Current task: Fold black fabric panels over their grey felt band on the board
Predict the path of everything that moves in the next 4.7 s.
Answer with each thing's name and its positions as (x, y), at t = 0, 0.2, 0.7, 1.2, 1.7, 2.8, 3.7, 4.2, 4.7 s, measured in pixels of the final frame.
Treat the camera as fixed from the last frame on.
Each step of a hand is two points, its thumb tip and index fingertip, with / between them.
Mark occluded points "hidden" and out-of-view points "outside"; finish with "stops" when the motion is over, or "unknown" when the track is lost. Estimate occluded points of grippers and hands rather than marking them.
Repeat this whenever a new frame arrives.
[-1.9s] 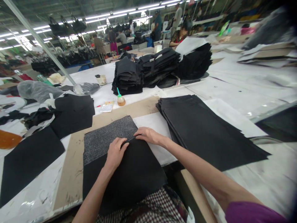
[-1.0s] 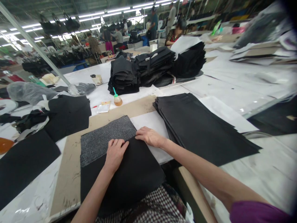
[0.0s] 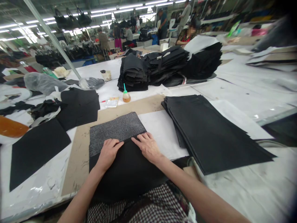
black fabric panel: (128, 170) (127, 170) (127, 169) (128, 168) (130, 169) (128, 169) (124, 176) (207, 131) (210, 131)
left hand: (119, 147)/(123, 143) (119, 147)/(124, 143) (103, 153)/(108, 149) (100, 157)/(107, 152) (90, 160)/(96, 155) (94, 161)/(97, 156) (87, 170)/(88, 165) (114, 149)/(113, 144) (130, 141)/(131, 139)
right hand: (140, 143)/(132, 138) (137, 142)/(131, 138) (129, 149)/(118, 143) (118, 150)/(113, 147) (112, 154)/(103, 150) (104, 159)/(100, 156) (126, 156)/(129, 154) (229, 116)/(232, 123) (189, 123)/(184, 116)

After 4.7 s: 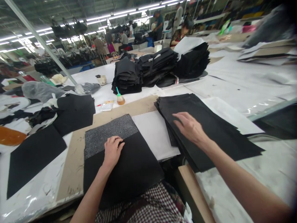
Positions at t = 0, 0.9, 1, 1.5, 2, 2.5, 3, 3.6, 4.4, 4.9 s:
left hand: (123, 143)/(123, 141) (125, 138)/(126, 137) (125, 138)/(127, 136) (125, 140)/(130, 138) (125, 141)/(129, 138) (123, 142)/(126, 138) (116, 146)/(120, 141) (96, 155)/(103, 151) (84, 163)/(91, 157) (82, 165)/(89, 157)
right hand: (176, 122)/(172, 115) (137, 132)/(134, 133) (137, 132)/(134, 133) (137, 136)/(136, 136) (138, 133)/(136, 135) (135, 142)/(129, 136) (129, 142)/(125, 138) (123, 148)/(114, 143) (108, 154)/(98, 151) (95, 161)/(90, 158)

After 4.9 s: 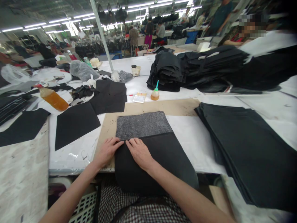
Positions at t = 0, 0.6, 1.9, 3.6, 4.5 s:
black fabric panel: (153, 164) (154, 164) (154, 165) hidden (283, 155)
left hand: (117, 147)/(123, 142) (111, 145)/(116, 140) (118, 145)/(119, 138) (155, 143)/(155, 139) (159, 138)/(159, 137)

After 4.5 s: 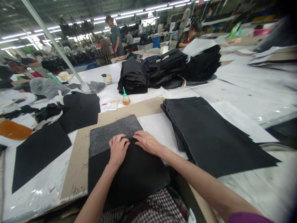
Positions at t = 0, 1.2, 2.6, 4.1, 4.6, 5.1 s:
black fabric panel: (128, 172) (129, 168) (127, 169) (109, 179) (105, 180) (102, 180)
left hand: (128, 142)/(129, 142) (129, 142)/(129, 136) (129, 142)/(133, 139) (103, 154)/(108, 149) (98, 158)/(104, 152) (86, 163)/(93, 157)
right hand: (136, 143)/(132, 138) (137, 140)/(136, 139) (146, 135)/(143, 137) (123, 151)/(115, 146) (112, 154)/(107, 150) (105, 158)/(97, 154)

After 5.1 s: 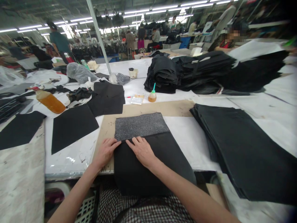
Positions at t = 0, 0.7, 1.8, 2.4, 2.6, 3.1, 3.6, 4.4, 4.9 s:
black fabric panel: (152, 165) (153, 165) (149, 171) (243, 150) (250, 154) (247, 152) stops
left hand: (115, 146)/(121, 142) (109, 150)/(115, 146) (125, 152)/(125, 151) (151, 140)/(151, 137) (156, 138)/(155, 136) (156, 138)/(155, 138) (155, 139)/(155, 128) (155, 136)/(159, 135) (155, 137)/(159, 135)
right hand: (134, 146)/(127, 141) (126, 149)/(121, 144) (153, 145)/(151, 138) (287, 135)/(286, 143) (287, 148)/(295, 156) (178, 134)/(172, 129) (165, 137)/(161, 131) (170, 134)/(166, 134) (176, 134)/(172, 134)

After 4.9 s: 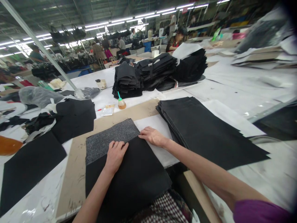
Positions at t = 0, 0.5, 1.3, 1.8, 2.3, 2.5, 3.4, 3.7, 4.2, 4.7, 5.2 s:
left hand: (124, 148)/(128, 144) (119, 150)/(123, 145) (102, 159)/(108, 153) (93, 164)/(99, 158) (92, 167)/(100, 160) (91, 167)/(99, 160) (85, 170)/(91, 165) (84, 172)/(91, 165) (84, 172)/(91, 164) (78, 178)/(85, 169) (92, 169)/(92, 164)
right hand: (142, 137)/(140, 138) (133, 148)/(127, 144) (117, 155)/(113, 152) (116, 156)/(107, 152) (108, 159)/(104, 157) (102, 163)/(99, 161) (102, 164)/(95, 160) (100, 165)/(94, 161) (96, 168)/(90, 164) (96, 168)/(89, 165) (103, 164)/(99, 161)

